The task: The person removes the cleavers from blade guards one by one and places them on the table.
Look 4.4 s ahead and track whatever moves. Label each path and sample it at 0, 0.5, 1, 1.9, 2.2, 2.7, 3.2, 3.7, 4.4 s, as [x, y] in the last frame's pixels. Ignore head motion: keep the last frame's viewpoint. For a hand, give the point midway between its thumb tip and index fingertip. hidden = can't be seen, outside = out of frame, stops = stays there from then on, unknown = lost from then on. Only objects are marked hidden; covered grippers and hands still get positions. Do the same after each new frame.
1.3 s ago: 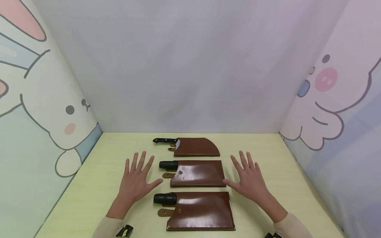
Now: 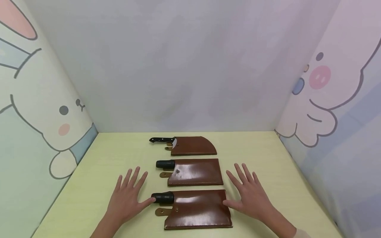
left hand: [149, 189] [156, 194] [163, 198] [168, 204] [168, 206] [168, 204] [167, 202] [167, 199] [164, 197]
right hand: [226, 189] [223, 202] [218, 210] [216, 213] [216, 212] [215, 211] [217, 212] [221, 208] [224, 205]

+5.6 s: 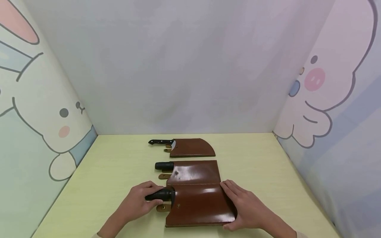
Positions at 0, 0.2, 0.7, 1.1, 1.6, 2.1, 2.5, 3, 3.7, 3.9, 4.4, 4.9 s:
large black cleaver: [164, 194] [164, 195] [164, 194] [165, 196] [166, 197] [163, 198] [161, 199] [158, 199] [154, 200] [152, 201] [147, 204] [144, 207]
large brown leather blade guard: [201, 205] [201, 206] [202, 205] [203, 204] [205, 201] [208, 203] [210, 203] [213, 203] [217, 203] [218, 203] [225, 204] [231, 209]
left hand: [163, 199] [162, 198] [160, 198] [156, 198] [152, 194] [147, 195] [143, 195] [139, 196] [130, 197] [128, 198] [122, 201] [120, 203]

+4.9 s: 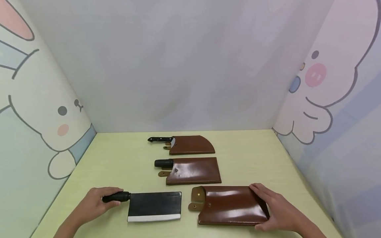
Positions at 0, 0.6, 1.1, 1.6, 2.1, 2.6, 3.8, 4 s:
left hand: [120, 201] [120, 203] [121, 204] [121, 205] [131, 186] [147, 172] [165, 163] [165, 164]
right hand: [253, 209] [254, 209] [253, 209] [253, 209] [248, 190] [235, 177] [207, 170] [206, 171]

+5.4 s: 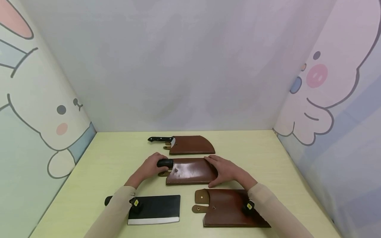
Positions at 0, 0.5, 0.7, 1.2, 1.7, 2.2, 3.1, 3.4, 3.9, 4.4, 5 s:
left hand: [167, 166] [167, 166] [166, 165] [165, 164] [165, 164] [165, 162] [164, 162] [163, 162] [163, 163] [161, 162] [157, 161]
right hand: [206, 173] [206, 174] [206, 174] [207, 172] [207, 171] [208, 170] [209, 170] [209, 170] [210, 171] [212, 170] [213, 169]

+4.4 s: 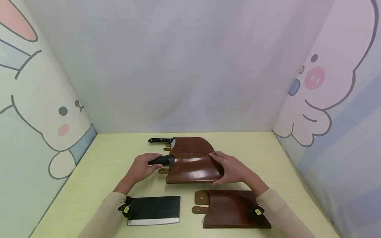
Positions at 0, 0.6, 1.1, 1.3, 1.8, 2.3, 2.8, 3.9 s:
medium brown leather blade guard: [195, 168] [196, 168] [197, 168] [199, 167] [201, 167] [202, 167] [203, 167] [207, 167]
left hand: [161, 163] [157, 162] [154, 162] [152, 161] [148, 161] [146, 162] [145, 162] [140, 162]
right hand: [211, 171] [212, 170] [214, 170] [216, 169] [217, 169] [218, 170] [220, 169] [223, 170]

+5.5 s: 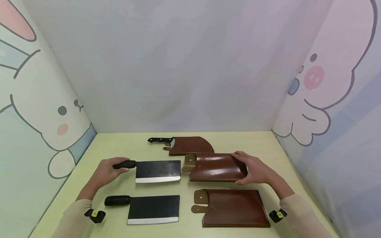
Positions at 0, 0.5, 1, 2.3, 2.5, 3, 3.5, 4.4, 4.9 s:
medium brown leather blade guard: [217, 167] [222, 170] [223, 171] stops
left hand: [126, 167] [126, 168] [127, 168] [128, 172] [129, 170] [136, 158] [146, 145] [153, 141] [154, 142]
right hand: [234, 170] [239, 173] [239, 173] [242, 175] [242, 172] [234, 160] [221, 150] [205, 146] [202, 148]

